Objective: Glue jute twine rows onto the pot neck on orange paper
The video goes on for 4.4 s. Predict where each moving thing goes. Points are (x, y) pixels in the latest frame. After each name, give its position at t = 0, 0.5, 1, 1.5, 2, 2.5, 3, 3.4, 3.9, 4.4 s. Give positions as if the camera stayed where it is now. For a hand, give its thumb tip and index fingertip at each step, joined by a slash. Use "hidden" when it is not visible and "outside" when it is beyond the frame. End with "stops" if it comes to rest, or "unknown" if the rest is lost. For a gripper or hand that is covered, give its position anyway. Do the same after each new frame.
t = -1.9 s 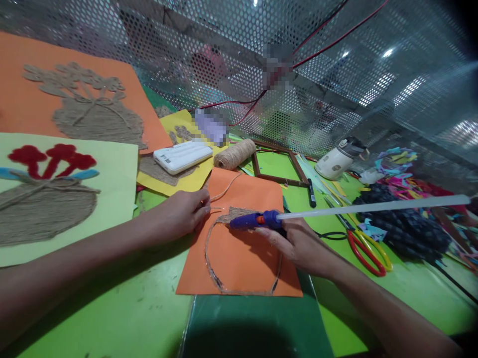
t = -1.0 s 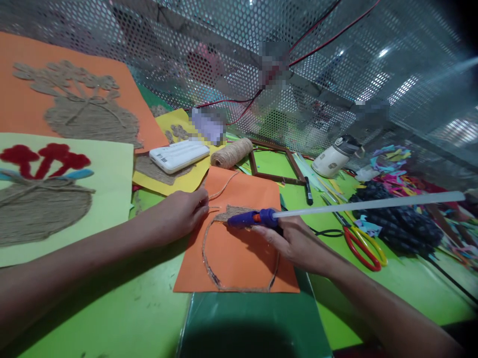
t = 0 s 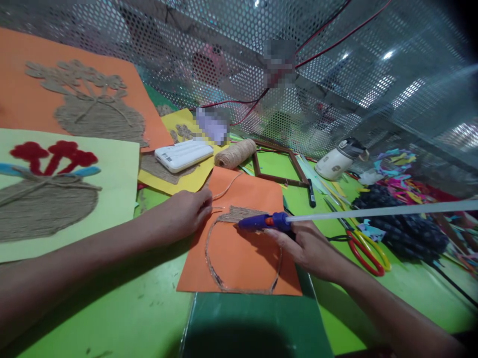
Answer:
blue hot glue gun: (269, 222) (271, 220) (266, 222) (271, 223) (280, 226) (285, 226) (285, 225) (285, 226) (286, 225) (295, 228)
right hand: (264, 230)/(259, 236) (267, 227)/(266, 239) (262, 231)/(254, 233) (264, 229)/(259, 232) (275, 234)/(270, 239) (280, 231)/(275, 239) (280, 232)/(280, 244) (281, 234)/(275, 236) (283, 233)/(278, 239) (291, 235)/(293, 247)

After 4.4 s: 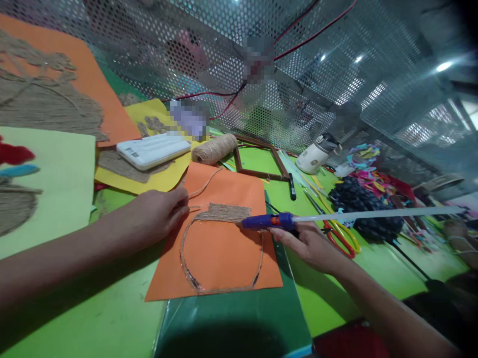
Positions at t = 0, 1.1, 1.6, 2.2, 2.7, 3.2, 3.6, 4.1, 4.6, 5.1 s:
blue hot glue gun: (274, 222) (293, 225) (291, 223) (293, 224) (291, 225) (292, 226) (288, 225) (293, 227) (288, 227) (264, 225)
left hand: (187, 205)/(178, 216) (190, 207)/(181, 213) (189, 207)/(180, 215) (195, 209)/(183, 217) (195, 209)/(182, 219) (195, 211)/(183, 220) (195, 211)/(183, 219) (193, 211)/(183, 221) (193, 211)/(181, 221) (192, 215)/(184, 223)
right hand: (271, 230)/(274, 241) (289, 232)/(305, 250) (288, 230)/(301, 248) (288, 231)/(296, 246) (286, 232)/(286, 241) (288, 234)/(295, 246) (286, 233)/(292, 245) (289, 233)/(291, 243) (285, 234)/(286, 244) (262, 233)/(262, 242)

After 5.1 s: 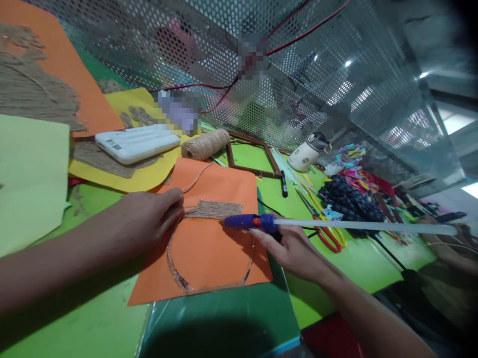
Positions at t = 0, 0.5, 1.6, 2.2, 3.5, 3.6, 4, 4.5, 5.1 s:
blue hot glue gun: (255, 222) (266, 222) (269, 224) (286, 224) (306, 194) (297, 180) (263, 171) (274, 176) (274, 176)
jute twine strand: (184, 192) (184, 192) (185, 193) (185, 192) hidden hidden hidden (201, 185) (205, 189)
left hand: (181, 213)/(172, 221) (180, 212)/(170, 223) (180, 212)/(171, 224) (180, 212)/(170, 222) (184, 204)/(173, 219) (185, 204)/(175, 220) (187, 206)/(175, 218) (208, 211)/(208, 220) (231, 219)/(229, 233)
right hand: (253, 230)/(254, 239) (260, 229)/(262, 238) (264, 230)/(264, 240) (282, 230)/(285, 245) (301, 199)/(294, 192) (292, 187)/(288, 176) (264, 174)/(262, 165) (260, 201)/(256, 197) (248, 229)/(252, 233)

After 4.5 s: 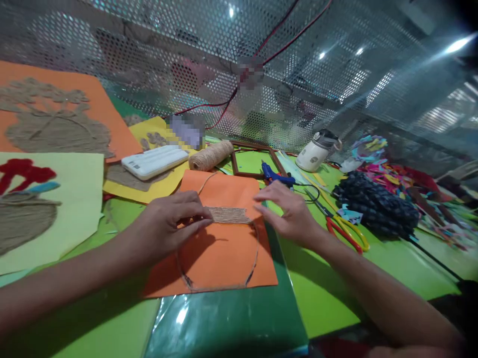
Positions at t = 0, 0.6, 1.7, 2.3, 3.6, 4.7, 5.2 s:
jute twine strand: (199, 193) (201, 196) (186, 204) stops
left hand: (206, 216)/(208, 224) (226, 222)/(227, 235) (233, 222)/(228, 229) stops
right hand: (257, 204)/(254, 201) (243, 231)/(247, 235) (252, 224)/(253, 228) (256, 221)/(257, 227) (257, 225)/(256, 230) stops

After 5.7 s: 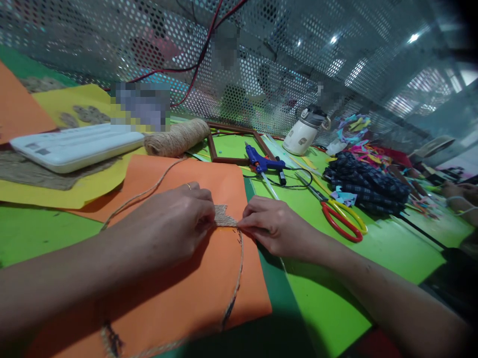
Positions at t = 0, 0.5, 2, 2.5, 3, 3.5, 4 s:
jute twine strand: (134, 199) (133, 201) (219, 226) (201, 229) (173, 234) (170, 236) (168, 237)
left hand: (211, 219)/(206, 234) (214, 218)/(203, 237) (198, 218)/(196, 228) (176, 221)/(168, 234) (127, 228)/(137, 242) (128, 236)/(129, 247) (127, 242)/(122, 250)
right hand: (241, 225)/(238, 236) (243, 227)/(242, 237) (242, 228)/(243, 239) (242, 228)/(240, 238) (242, 229)/(240, 243) (243, 230)/(240, 246) (243, 231)/(239, 247)

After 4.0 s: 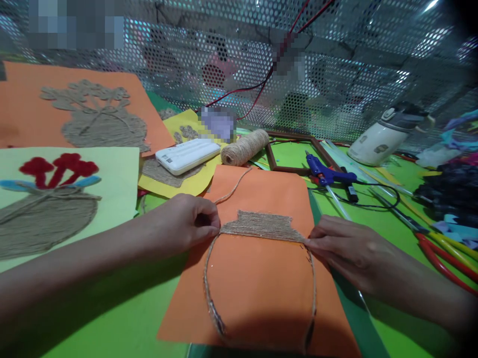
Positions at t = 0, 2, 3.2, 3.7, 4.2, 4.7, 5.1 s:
jute twine strand: (243, 235) (246, 231) (249, 232) (256, 233) (253, 233) (249, 233) (248, 233)
right hand: (315, 246)/(307, 261) (310, 235)/(313, 242) (311, 239)/(298, 244) (303, 243)/(280, 237) (297, 247)/(270, 231) (278, 244)/(257, 235) (280, 246)/(252, 236)

